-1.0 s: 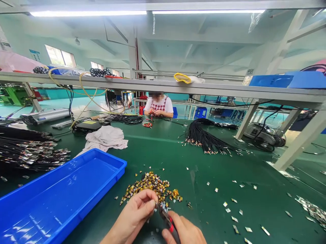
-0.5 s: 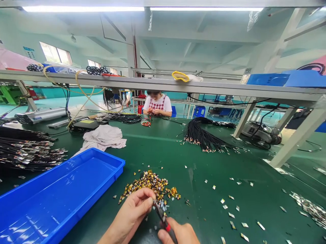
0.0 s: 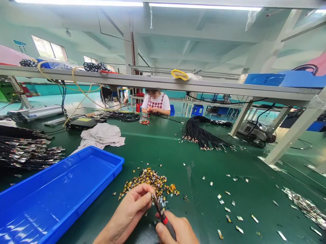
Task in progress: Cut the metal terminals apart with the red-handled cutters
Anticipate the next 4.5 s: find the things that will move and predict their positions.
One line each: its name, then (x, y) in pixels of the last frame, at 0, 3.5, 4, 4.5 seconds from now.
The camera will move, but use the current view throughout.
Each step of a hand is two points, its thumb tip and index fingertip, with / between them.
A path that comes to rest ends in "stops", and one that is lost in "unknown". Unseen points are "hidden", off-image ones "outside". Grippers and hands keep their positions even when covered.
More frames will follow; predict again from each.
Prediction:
red-handled cutters: (164, 218) hidden (182, 189) (198, 196)

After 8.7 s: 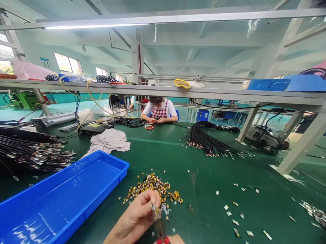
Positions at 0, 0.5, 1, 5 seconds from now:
small metal terminal piece: (153, 207) (161, 200) (160, 196) hidden
left hand: (154, 204)/(153, 205) (159, 195)/(161, 199) (159, 194)/(160, 195) (226, 188)/(222, 187)

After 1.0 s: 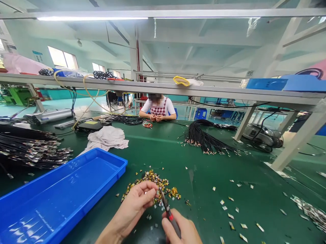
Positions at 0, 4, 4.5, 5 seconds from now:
left hand: (158, 191)/(158, 191) (223, 184)/(219, 183) unknown

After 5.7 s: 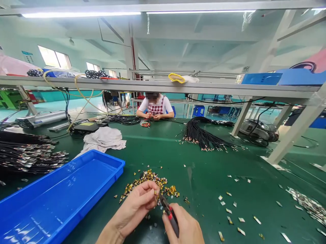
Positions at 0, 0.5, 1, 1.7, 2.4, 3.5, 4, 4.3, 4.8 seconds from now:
left hand: (157, 191)/(158, 191) (156, 193)/(155, 197) (156, 193)/(154, 198) (155, 196)/(154, 199) (156, 194)/(154, 199) (151, 187)/(153, 191) (157, 186)/(156, 186) (157, 189)/(157, 189) (157, 191)/(157, 193)
right hand: (167, 216)/(166, 213) (166, 219)/(166, 211) (164, 221)/(164, 211) (161, 224)/(160, 207) (160, 224)/(162, 205) unknown

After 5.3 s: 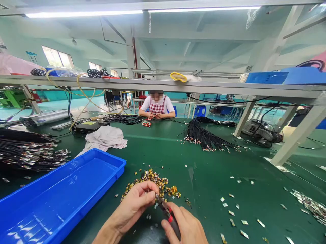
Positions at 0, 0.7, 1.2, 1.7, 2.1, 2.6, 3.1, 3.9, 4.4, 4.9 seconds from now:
red-handled cutters: (169, 216) (170, 217) (177, 209) (185, 198) (158, 221) hidden hidden hidden hidden (168, 220)
small metal terminal piece: (156, 197) (157, 198) (154, 199) (145, 201) hidden hidden hidden hidden hidden hidden
left hand: (158, 193)/(158, 195) (158, 194)/(157, 196) (152, 198)/(151, 197) (148, 196)/(147, 199) (154, 182)/(155, 181) unknown
right hand: (164, 223)/(166, 205) (164, 223)/(162, 214) unknown

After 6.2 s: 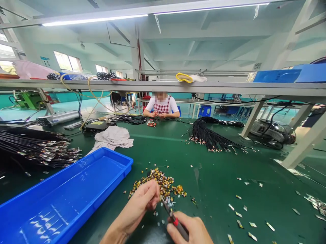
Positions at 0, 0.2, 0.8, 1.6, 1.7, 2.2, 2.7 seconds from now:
left hand: (158, 183)/(159, 198) (164, 190)/(156, 206) (164, 191)/(156, 205) (164, 190)/(164, 196) (163, 189)/(164, 194) stops
right hand: (165, 226)/(168, 231) (173, 221)/(174, 218) (177, 220)/(178, 210) (171, 220)/(169, 220) (171, 222)/(170, 221) (174, 222)/(173, 213) (174, 222)/(175, 207)

